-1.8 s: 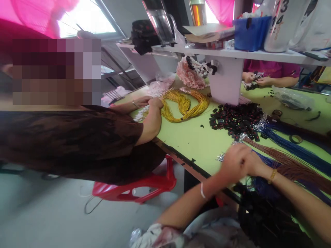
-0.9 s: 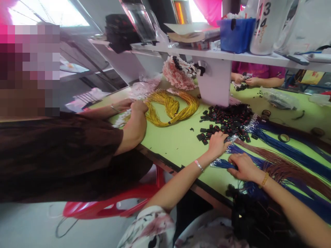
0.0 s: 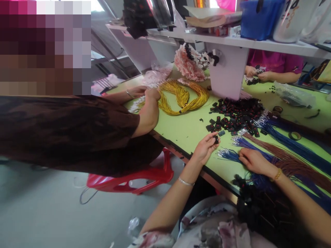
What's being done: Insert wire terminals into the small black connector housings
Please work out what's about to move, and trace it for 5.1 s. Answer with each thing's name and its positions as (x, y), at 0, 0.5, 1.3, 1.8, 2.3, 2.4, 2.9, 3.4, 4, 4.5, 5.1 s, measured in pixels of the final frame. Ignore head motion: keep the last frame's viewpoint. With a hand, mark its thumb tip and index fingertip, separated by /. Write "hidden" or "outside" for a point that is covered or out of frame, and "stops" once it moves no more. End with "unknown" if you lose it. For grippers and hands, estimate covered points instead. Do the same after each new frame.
small black connector housing: (216, 140) (225, 148) (231, 152) (235, 156) (234, 156) (233, 156) (235, 155) (236, 153) stops
blue wire with metal terminal: hidden (233, 151) (236, 155) (238, 158) (243, 160) (243, 160) (243, 160) hidden hidden hidden hidden
purple wire with metal terminal: hidden hidden hidden hidden hidden hidden (242, 140) (240, 154) (240, 155) (241, 156) hidden
left hand: (216, 139)/(217, 134) (225, 147)/(226, 143) (232, 152)/(232, 148) (237, 155)/(234, 152) (238, 154)/(236, 152) (237, 155)/(236, 152) (238, 154)/(236, 151) (237, 153)/(236, 149) (238, 154)/(236, 150) (240, 154)/(237, 151) (240, 151)/(237, 149)
right hand: (241, 158)/(242, 161) (235, 155)/(237, 157) (238, 157)/(241, 161) (239, 160)/(240, 163) (251, 145)/(251, 146) (252, 144)/(251, 147) (244, 142)/(246, 145) (242, 156)/(245, 159) (241, 157)/(245, 161) (241, 157)/(244, 161) (259, 138)/(259, 141)

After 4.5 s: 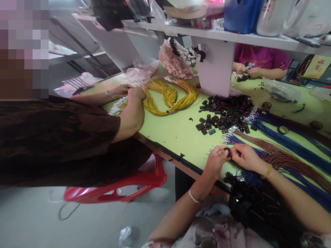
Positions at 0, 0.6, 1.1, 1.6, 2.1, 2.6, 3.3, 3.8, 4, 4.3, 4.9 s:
small black connector housing: (228, 153) (228, 150) (228, 151) (229, 150) (229, 150) (229, 151) (235, 157) hidden hidden hidden hidden
brown wire with metal terminal: hidden hidden (249, 135) (234, 141) (234, 150) (234, 150) hidden hidden hidden hidden hidden
left hand: (230, 151)/(227, 148) (230, 148)/(229, 147) (231, 149)/(229, 147) (230, 149)/(228, 146) (230, 150)/(229, 146) (231, 151)/(230, 147) (240, 162)/(240, 157) (236, 155)/(241, 153) (218, 134)/(219, 133) (209, 134)/(211, 127) (201, 142)/(200, 137)
right hand: (232, 154)/(235, 158) (250, 134)/(250, 137) (252, 132)/(252, 135) (236, 144)/(237, 146) (236, 151)/(239, 154) (236, 151)/(239, 155) (238, 147)/(240, 153) unknown

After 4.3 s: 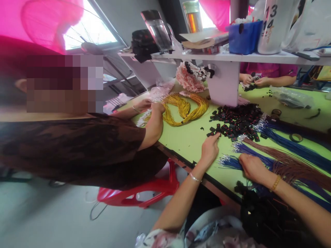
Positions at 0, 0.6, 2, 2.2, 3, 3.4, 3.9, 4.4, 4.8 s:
small black connector housing: hidden (211, 151) (233, 161) stops
blue wire with metal terminal: hidden (238, 160) (237, 162) (237, 164) (243, 164) (244, 164) hidden hidden hidden
purple wire with metal terminal: hidden hidden hidden hidden hidden (243, 146) (240, 158) stops
left hand: (219, 142)/(221, 136) (212, 150)/(210, 145) (235, 161)/(234, 156) stops
right hand: (242, 162)/(242, 164) (243, 161)/(244, 164) (239, 164)/(243, 167) (239, 164)/(241, 167) (252, 149)/(253, 151) (245, 145)/(246, 147) (243, 157)/(244, 161) (242, 160)/(247, 165) (243, 161)/(246, 166)

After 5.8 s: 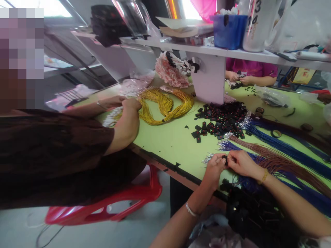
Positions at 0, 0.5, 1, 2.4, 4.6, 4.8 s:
brown wire with metal terminal: hidden hidden (245, 139) (234, 156) hidden hidden
left hand: (228, 158)/(226, 156) (226, 155)/(225, 153) (227, 155)/(225, 153) (231, 157)/(229, 153) (237, 162)/(239, 161) (202, 138)/(201, 135)
right hand: (230, 156)/(232, 161) (244, 140)/(245, 142) (249, 138)/(248, 139) (237, 157)/(238, 161) (232, 163)/(231, 165) (229, 163)/(229, 163)

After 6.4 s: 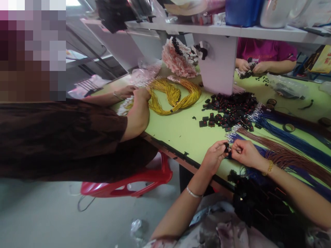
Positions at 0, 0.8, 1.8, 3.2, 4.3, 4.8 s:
small black connector housing: (227, 147) (227, 151) (229, 148) (231, 150) (233, 147) (235, 148)
blue wire with metal terminal: (231, 149) (237, 155) hidden hidden hidden hidden
purple wire with metal terminal: hidden (242, 138) (234, 145) (234, 150) hidden hidden
left hand: (228, 147)/(228, 142) (229, 148)/(227, 147) (230, 147)/(229, 143) (233, 148)/(230, 145) stops
right hand: (233, 152)/(236, 154) (244, 138)/(245, 140) (237, 145)/(238, 149) (235, 151)/(236, 155) (240, 142)/(241, 144) (242, 148)/(243, 151)

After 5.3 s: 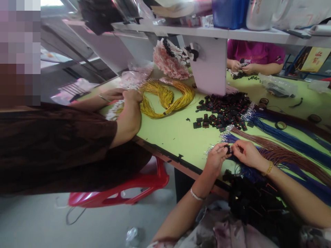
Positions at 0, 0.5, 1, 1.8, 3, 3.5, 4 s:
small black connector housing: hidden hidden hidden hidden (206, 140) (210, 144) (215, 147)
left hand: (230, 149)/(228, 145) (256, 179)/(263, 173) (231, 153)/(236, 148) (194, 135)/(196, 131) (205, 136)/(208, 136) (199, 145)/(201, 143) (215, 145)/(217, 142)
right hand: (234, 149)/(235, 153) (237, 144)/(240, 149) (232, 154)/(233, 155) (228, 148)/(231, 151) (220, 138)/(221, 133) (223, 152)/(225, 151) (224, 150)/(227, 153)

